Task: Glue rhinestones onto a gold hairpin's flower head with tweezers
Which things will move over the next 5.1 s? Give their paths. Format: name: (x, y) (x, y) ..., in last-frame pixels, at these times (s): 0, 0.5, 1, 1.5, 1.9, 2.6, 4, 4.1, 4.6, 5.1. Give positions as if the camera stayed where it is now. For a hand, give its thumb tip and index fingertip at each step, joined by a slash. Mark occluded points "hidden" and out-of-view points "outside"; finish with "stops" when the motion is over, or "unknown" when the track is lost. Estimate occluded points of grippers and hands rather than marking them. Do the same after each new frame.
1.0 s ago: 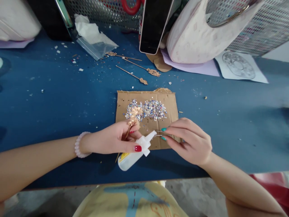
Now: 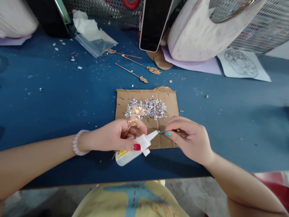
white glue bottle with yellow label: (135, 149) (134, 147) (135, 145) (138, 144) (138, 144) (138, 145) (137, 146) stops
metal tweezers: (174, 132) (174, 129) (172, 134) (170, 135) stops
left hand: (144, 147)/(144, 136) (143, 144)/(145, 135) (141, 153)/(142, 134) (141, 150)/(143, 134) (144, 150)/(144, 137) (143, 151)/(145, 135) (145, 156)/(142, 137) (144, 157)/(141, 139) (145, 158)/(140, 140) (147, 160)/(140, 140)
right hand: (164, 129)/(165, 134) (166, 129)/(166, 132) (165, 133)/(164, 134) (165, 133)/(163, 135) (165, 135)/(164, 138) (161, 136)/(162, 135) (165, 133)/(164, 134) (164, 134)/(165, 134) (164, 135)/(163, 137) (164, 132)/(161, 136)

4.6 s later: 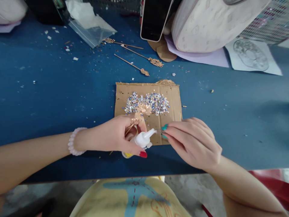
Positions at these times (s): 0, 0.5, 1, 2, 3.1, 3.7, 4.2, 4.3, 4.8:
left hand: (146, 155)/(141, 136) (148, 157)/(141, 137) (146, 146)/(144, 140) (147, 148)/(142, 141) (147, 151)/(149, 139) (146, 148)/(147, 140) (147, 149)/(146, 142) (147, 147)/(147, 144) (148, 144)/(149, 137)

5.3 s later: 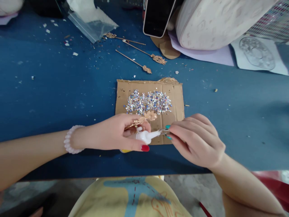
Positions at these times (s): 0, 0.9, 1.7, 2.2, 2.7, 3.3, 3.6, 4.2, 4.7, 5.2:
gold hairpin with pink flower head: (133, 124) (134, 125) (134, 124) (135, 126) (135, 126) (137, 125) (138, 125) (138, 126) (138, 144) (135, 136)
white glue bottle with yellow label: (140, 139) (139, 140) (137, 137) (138, 137) (136, 141) (135, 141) (133, 145) (136, 144) (143, 155) (160, 178)
metal tweezers: (175, 133) (175, 132) (176, 131) (170, 132) (172, 133) (176, 132) (176, 134) (179, 131) (162, 165) (174, 190)
left hand: (147, 148)/(147, 137) (150, 147)/(146, 136) (151, 151)/(141, 138) (153, 153)/(142, 140) (143, 136)/(150, 140) (146, 139)/(153, 121) (142, 143)/(153, 120) (147, 143)/(153, 121) (156, 160)/(159, 136) (142, 161)/(143, 132)
right hand: (169, 131)/(169, 132) (170, 127)/(166, 133) (171, 129)/(170, 130) (163, 132)/(167, 133) (163, 131)/(167, 132) (167, 129)/(168, 129) (166, 129)/(167, 131) (171, 129)/(171, 130) (141, 166)/(133, 165) (153, 184)/(145, 189)

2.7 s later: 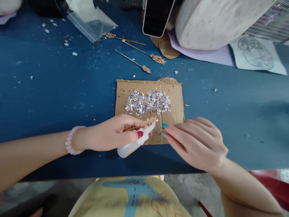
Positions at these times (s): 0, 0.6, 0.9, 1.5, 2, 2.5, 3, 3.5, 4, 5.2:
gold hairpin with pink flower head: (135, 127) (136, 125) (137, 125) (137, 126) (138, 143) (135, 135) (132, 120) (109, 89) (112, 89) (105, 90)
white glue bottle with yellow label: (135, 142) (135, 141) (133, 145) (136, 144) (143, 155) (160, 178) (160, 170) (154, 167) (152, 148) (133, 142)
metal tweezers: (172, 133) (176, 132) (176, 134) (178, 131) (162, 165) (173, 189) (169, 190) (164, 186) (159, 163) (169, 142)
left hand: (143, 136)/(150, 140) (146, 139)/(153, 121) (142, 143)/(153, 120) (146, 143)/(152, 121) (156, 160)/(159, 136) (142, 161)/(143, 132) (130, 125)/(137, 116) (116, 92)/(120, 85) (116, 94)/(122, 81) (141, 131)/(149, 124)
right hand: (163, 131)/(166, 132) (167, 129)/(168, 129) (166, 129)/(166, 131) (170, 129)/(171, 130) (141, 166)/(133, 165) (152, 184)/(145, 189) (157, 171)/(149, 178) (155, 165)/(149, 169) (154, 150)/(147, 150) (167, 145)/(157, 144)

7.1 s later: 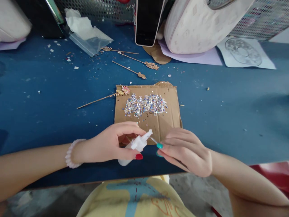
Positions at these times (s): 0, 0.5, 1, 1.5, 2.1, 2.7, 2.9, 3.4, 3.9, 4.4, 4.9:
white glue bottle with yellow label: (134, 148) (134, 146) (134, 146) (135, 145) (135, 141) (132, 140) (131, 141) stops
metal tweezers: (172, 154) (172, 150) (170, 152) (172, 150) (173, 150) (168, 152) (164, 152) (164, 153) (166, 153) (166, 147) (172, 150)
left hand: (142, 156)/(150, 141) (143, 153)/(148, 140) (144, 151)/(149, 140) (144, 149)/(150, 137) (141, 140)/(151, 130) (139, 143)/(138, 137) (139, 142)/(139, 137) (138, 135)/(146, 138) (138, 134)/(147, 138) (137, 131)/(144, 138) (139, 131)/(145, 134)
right hand: (161, 150)/(162, 152) (161, 145)/(161, 148) (161, 148)/(161, 151) (161, 143)/(161, 148) (161, 144)/(162, 146) (155, 146)/(156, 147) (152, 148)/(153, 148) (152, 149)/(155, 152) (154, 148)/(156, 150) (156, 144)/(156, 145) (158, 148)/(159, 146)

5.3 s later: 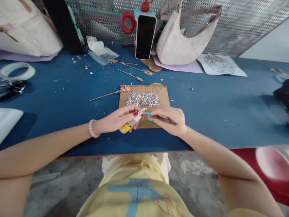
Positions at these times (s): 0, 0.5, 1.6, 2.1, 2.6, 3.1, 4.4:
metal tweezers: (162, 119) (162, 113) (166, 114) (164, 113) (163, 112) (165, 116) (165, 110)
left hand: (140, 113)/(142, 116) (140, 115)/(142, 119) (141, 127)/(140, 121) (140, 126)/(144, 127) (139, 131)/(146, 131) (140, 131)/(144, 128) (135, 111)/(139, 118)
right hand: (150, 119)/(149, 116) (151, 115)/(152, 111) (155, 116)/(153, 114) (153, 116)/(151, 115) (157, 111)/(153, 110) (155, 119)/(151, 116) (161, 110)/(155, 109)

